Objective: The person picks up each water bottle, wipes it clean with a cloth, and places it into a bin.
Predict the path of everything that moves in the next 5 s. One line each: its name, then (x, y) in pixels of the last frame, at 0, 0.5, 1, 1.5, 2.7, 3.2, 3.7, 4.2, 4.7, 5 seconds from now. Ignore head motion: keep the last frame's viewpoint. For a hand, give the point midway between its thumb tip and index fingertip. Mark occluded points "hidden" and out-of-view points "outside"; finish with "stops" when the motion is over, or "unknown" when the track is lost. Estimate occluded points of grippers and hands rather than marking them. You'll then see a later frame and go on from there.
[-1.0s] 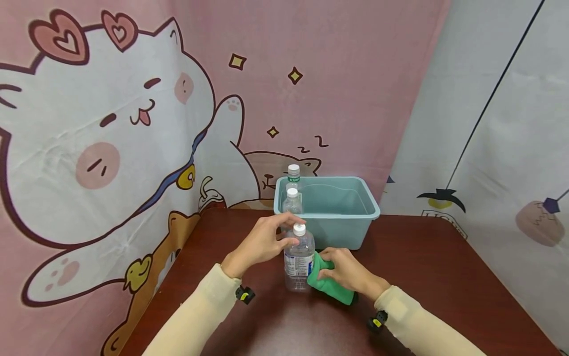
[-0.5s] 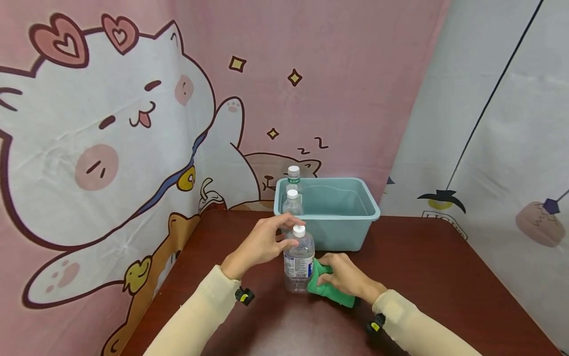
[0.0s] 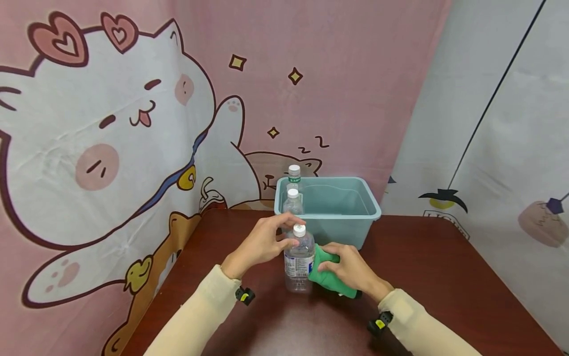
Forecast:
green cloth: (330, 273) (328, 254) (322, 250) (330, 264) (329, 274) (324, 252) (321, 250) (325, 253) (329, 270) (329, 282)
right hand: (321, 260) (319, 241) (314, 237) (322, 254) (321, 261) (317, 239) (314, 237) (318, 242) (321, 259) (321, 273)

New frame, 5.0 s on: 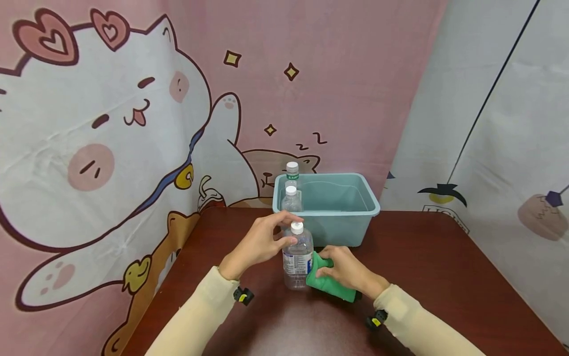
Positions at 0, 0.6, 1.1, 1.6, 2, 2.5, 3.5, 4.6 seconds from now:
green cloth: (328, 279) (328, 277) (328, 253) (319, 244) (327, 244) (335, 239) (320, 252) (328, 282)
right hand: (319, 270) (319, 264) (319, 241) (309, 230) (320, 229) (334, 224) (316, 240) (320, 275)

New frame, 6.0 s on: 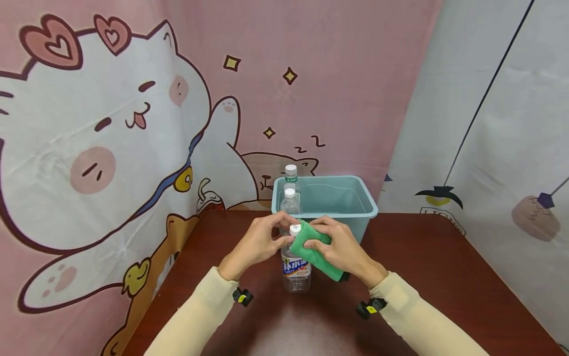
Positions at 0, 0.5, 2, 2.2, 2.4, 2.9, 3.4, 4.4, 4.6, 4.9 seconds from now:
green cloth: (315, 250) (320, 254) (326, 281) (326, 277) (326, 266) (314, 249) (316, 250) (326, 279) (327, 285) (327, 285)
right hand: (310, 237) (316, 245) (317, 273) (318, 267) (318, 256) (309, 235) (310, 236) (318, 272) (317, 281) (317, 281)

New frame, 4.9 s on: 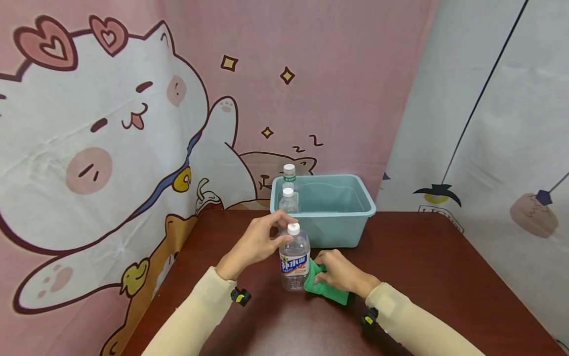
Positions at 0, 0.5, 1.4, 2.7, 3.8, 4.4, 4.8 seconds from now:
clear water bottle with blue and pink label: (294, 258) (295, 258) (295, 259) (294, 257) (295, 257) (299, 249) (302, 229)
green cloth: (325, 283) (325, 279) (320, 246) (324, 248) (344, 261) (351, 263) (354, 265)
left hand: (301, 231) (301, 232) (301, 231) (301, 230) (303, 232) (304, 222) (305, 201)
right hand: (316, 279) (318, 273) (310, 235) (318, 236) (339, 247) (348, 250) (350, 252)

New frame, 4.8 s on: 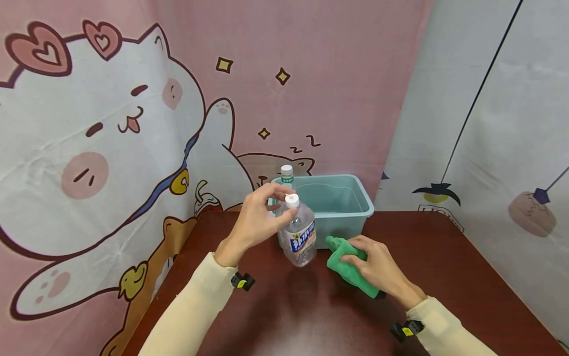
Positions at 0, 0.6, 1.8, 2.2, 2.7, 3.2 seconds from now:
clear water bottle with blue and pink label: (297, 231) (313, 186) (325, 190) (322, 198) (318, 199) (316, 197)
green cloth: (351, 267) (352, 268) (357, 269) (359, 269) (360, 270) (365, 269)
left hand: (300, 203) (309, 156) (333, 168) (331, 178) stops
right hand: (347, 254) (348, 254) (352, 256) (355, 257) (355, 257) (361, 254)

